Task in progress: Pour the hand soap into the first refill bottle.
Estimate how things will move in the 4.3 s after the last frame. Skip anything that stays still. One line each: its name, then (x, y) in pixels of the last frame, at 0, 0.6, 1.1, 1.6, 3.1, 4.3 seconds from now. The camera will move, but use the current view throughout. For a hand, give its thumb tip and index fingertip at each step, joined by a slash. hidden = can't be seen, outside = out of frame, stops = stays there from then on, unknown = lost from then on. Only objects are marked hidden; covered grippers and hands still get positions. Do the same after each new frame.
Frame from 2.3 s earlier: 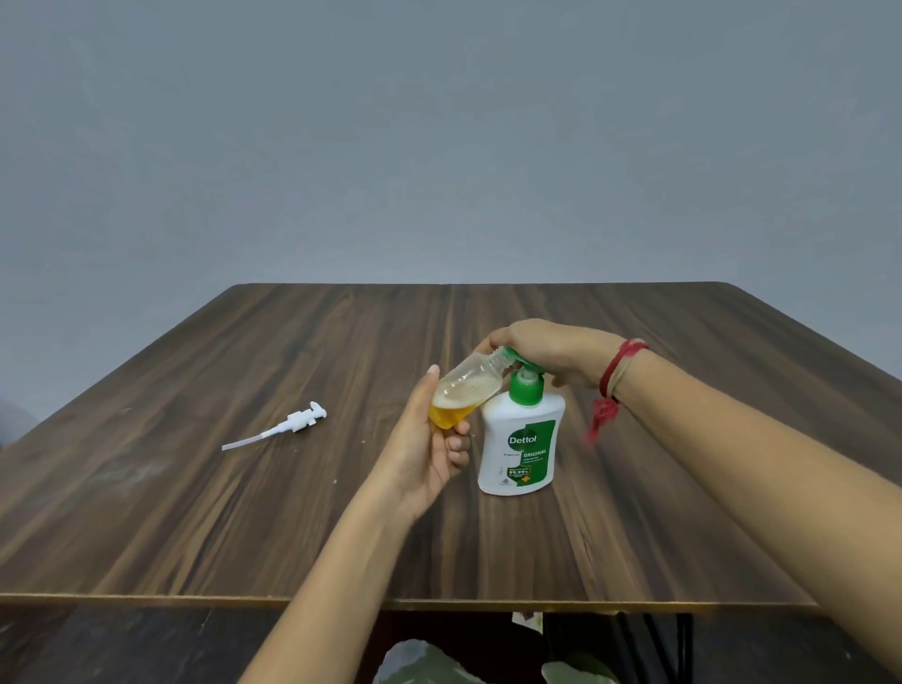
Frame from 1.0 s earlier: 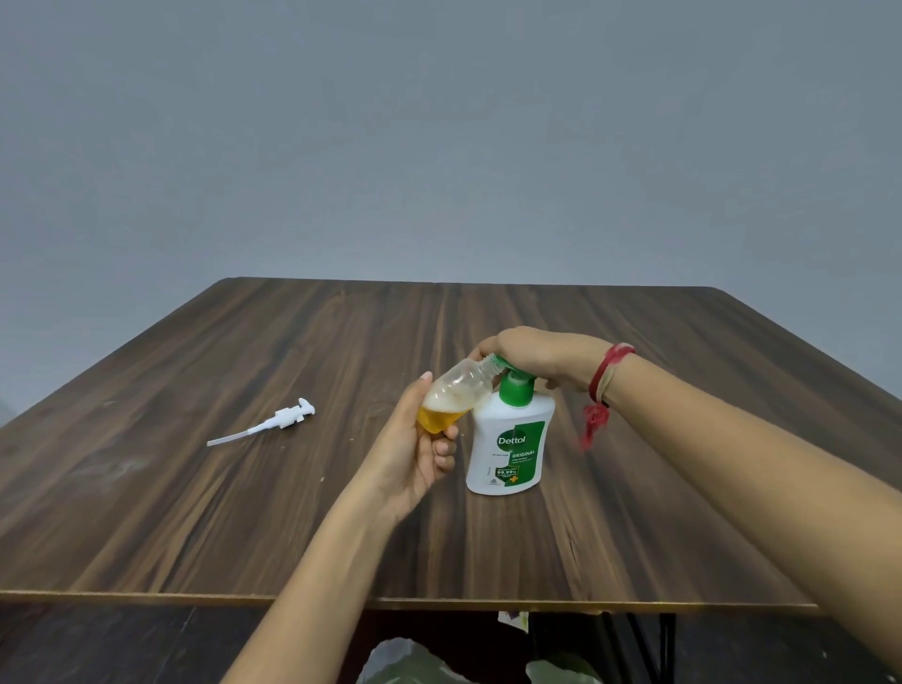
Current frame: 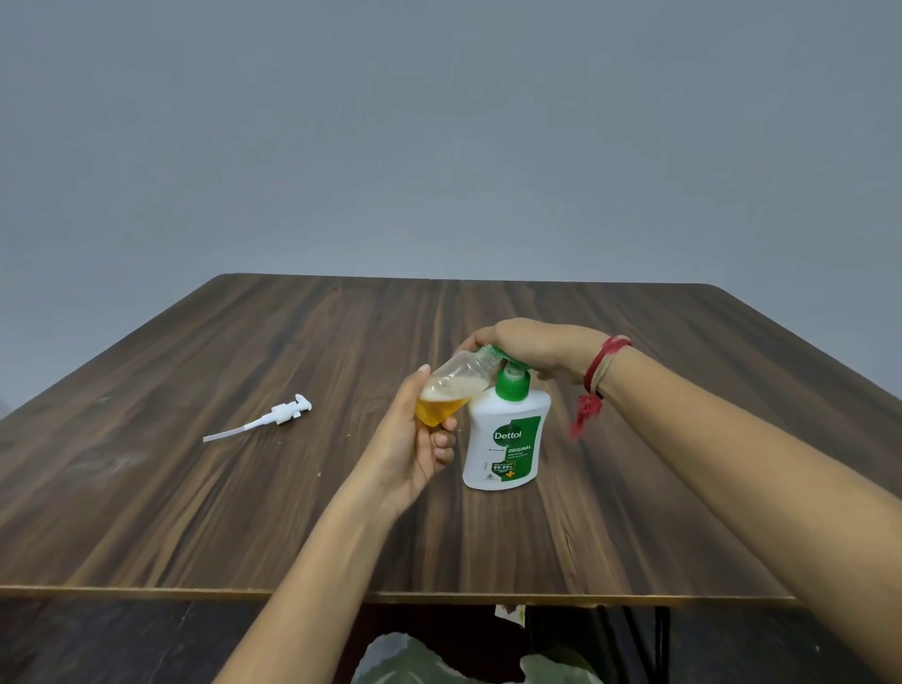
right hand: (487, 357)/(464, 376) (490, 345)/(467, 342) (491, 341)/(471, 343) (487, 348)/(463, 355) (479, 361)/(455, 372) (482, 358)/(457, 373)

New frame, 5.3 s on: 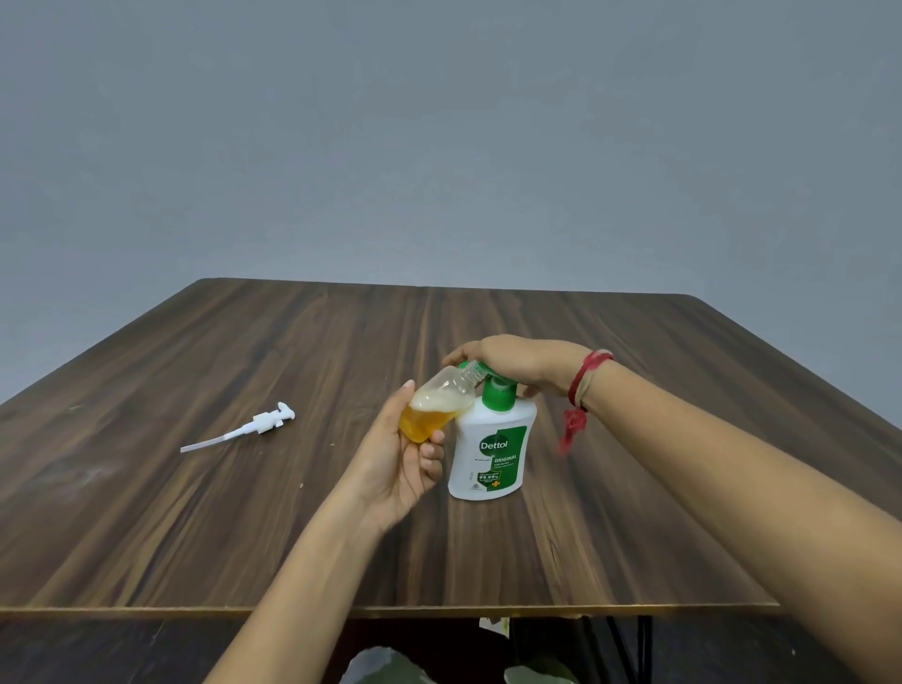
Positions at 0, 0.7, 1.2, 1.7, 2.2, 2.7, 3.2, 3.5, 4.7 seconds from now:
right hand: (469, 359)/(443, 368) (470, 357)/(442, 372) (467, 362)/(453, 384) (465, 363)/(453, 384) (467, 368)/(452, 387) (464, 372)/(459, 391) (463, 374)/(454, 391) (464, 376)/(456, 388) (462, 366)/(456, 383)

